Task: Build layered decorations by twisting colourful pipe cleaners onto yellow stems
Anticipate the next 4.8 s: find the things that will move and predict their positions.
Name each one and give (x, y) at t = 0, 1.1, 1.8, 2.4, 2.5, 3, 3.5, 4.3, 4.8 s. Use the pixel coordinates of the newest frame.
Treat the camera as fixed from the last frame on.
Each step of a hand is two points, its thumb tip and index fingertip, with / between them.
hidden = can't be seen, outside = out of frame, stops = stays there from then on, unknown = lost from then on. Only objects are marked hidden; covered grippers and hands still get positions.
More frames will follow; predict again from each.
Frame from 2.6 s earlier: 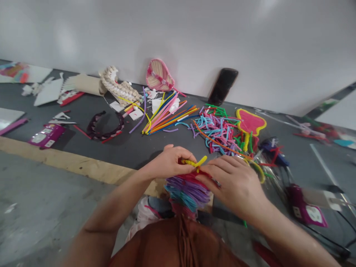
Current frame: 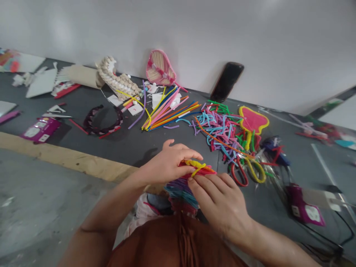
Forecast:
layered multicolour pipe cleaner decoration with yellow stem: (184, 188) (184, 188) (190, 188) stops
left hand: (194, 170)/(202, 161) (192, 167)/(202, 168) (189, 167)/(200, 167) (198, 177)/(196, 175) (198, 177)/(195, 176) (192, 170)/(199, 169) (193, 170)/(195, 171) (197, 173)/(199, 170) (192, 170)/(193, 171)
right hand: (197, 188)/(189, 183) (199, 194)/(189, 190) (218, 175)/(205, 172) (219, 157)/(213, 160) (215, 158)/(209, 161) (221, 162)/(211, 158) (204, 165)/(203, 171) (209, 162)/(205, 164) (208, 163)/(206, 165)

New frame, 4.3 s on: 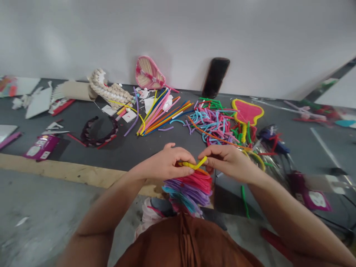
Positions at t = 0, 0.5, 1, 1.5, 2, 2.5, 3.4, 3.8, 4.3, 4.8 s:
layered multicolour pipe cleaner decoration with yellow stem: (189, 188) (187, 188) (186, 187) (185, 185) (184, 186) (182, 189) (177, 193) (180, 193) (185, 192) (188, 194)
left hand: (191, 172)/(195, 169) (186, 170)/(188, 171) (186, 170)/(186, 170) (186, 168)/(188, 168) (186, 167)/(187, 167) (186, 167)/(188, 168) (188, 167)/(198, 169) (187, 167)/(197, 170) (191, 174)/(194, 173) (192, 177)/(201, 169)
right hand: (202, 160)/(199, 163) (200, 161)/(199, 164) (200, 160)/(200, 164) (194, 162)/(192, 159) (199, 163)/(187, 160) (192, 168)/(199, 173) (189, 181)/(185, 184) (194, 175)/(192, 182) (206, 157)/(207, 163) (195, 168)/(197, 172)

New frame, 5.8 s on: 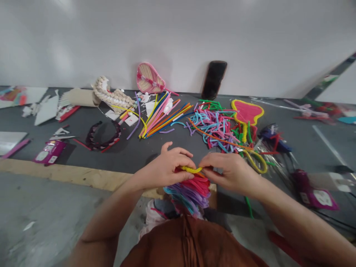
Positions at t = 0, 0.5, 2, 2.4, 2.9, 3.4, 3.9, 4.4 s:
layered multicolour pipe cleaner decoration with yellow stem: (189, 191) (187, 190) (187, 188) (183, 190) (181, 191) (182, 192) (187, 191) (186, 192)
left hand: (193, 176)/(193, 174) (193, 174)/(193, 172) (192, 168)/(194, 165) (193, 167)/(195, 165) (193, 166)/(197, 161) (190, 166)/(196, 168) (191, 170)/(192, 173) (193, 175)/(192, 171)
right hand: (203, 168)/(198, 172) (199, 164)/(201, 167) (202, 162)/(203, 164) (196, 168)/(201, 174) (193, 173)/(195, 178) (194, 173)/(194, 176) (202, 159)/(201, 163) (201, 164)/(202, 172)

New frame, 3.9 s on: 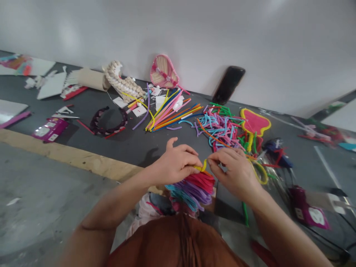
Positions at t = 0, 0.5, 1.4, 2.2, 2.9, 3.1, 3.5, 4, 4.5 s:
right hand: (211, 160)/(209, 164) (210, 164)/(210, 173) (211, 169)/(210, 177) (206, 173)/(206, 177) (205, 175)/(204, 174) (209, 176)/(206, 175) (207, 178)/(203, 180) (209, 175)/(206, 173) (210, 171)/(207, 173)

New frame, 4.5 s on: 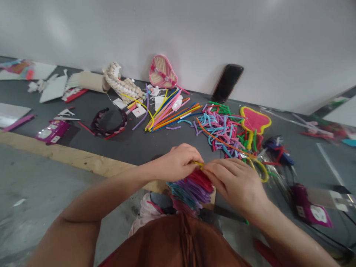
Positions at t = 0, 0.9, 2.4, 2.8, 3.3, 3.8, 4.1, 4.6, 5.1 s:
layered multicolour pipe cleaner decoration with yellow stem: (191, 188) (194, 187) (194, 189) (192, 186) (194, 190) (191, 181) (191, 182) (195, 178) (195, 172)
left hand: (196, 165)/(201, 169) (202, 169)/(202, 168) (202, 169)/(201, 170) (201, 166)/(202, 165) (201, 168)/(201, 170) (188, 161)/(193, 157) (192, 161)/(194, 162) (199, 156)/(197, 159) (195, 166)/(198, 159)
right hand: (208, 169)/(205, 172) (213, 163)/(210, 162) (207, 171)/(205, 180) (209, 172)/(207, 166) (204, 170)/(206, 178) (205, 167)/(203, 159) (202, 168)/(202, 175) (202, 156)/(202, 163) (210, 170)/(202, 164)

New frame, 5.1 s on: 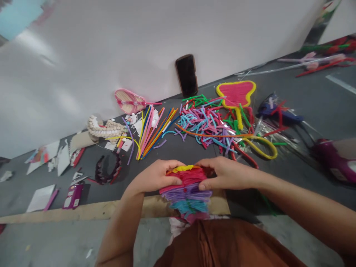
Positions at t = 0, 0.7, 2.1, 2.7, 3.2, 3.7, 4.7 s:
layered multicolour pipe cleaner decoration with yellow stem: (187, 191) (187, 199) (184, 197) (191, 193) (191, 197) (185, 184) (181, 191)
left hand: (184, 185)/(188, 172) (181, 181)/(184, 176) (185, 173)/(184, 169) (178, 181)/(178, 176) (171, 173)/(175, 165) (164, 154)/(166, 155) unknown
right hand: (199, 183)/(195, 175) (197, 181)/(191, 180) (187, 170)/(189, 171) (197, 161)/(197, 159) (191, 166)/(195, 167) (189, 154)/(190, 161) (209, 139)/(203, 134)

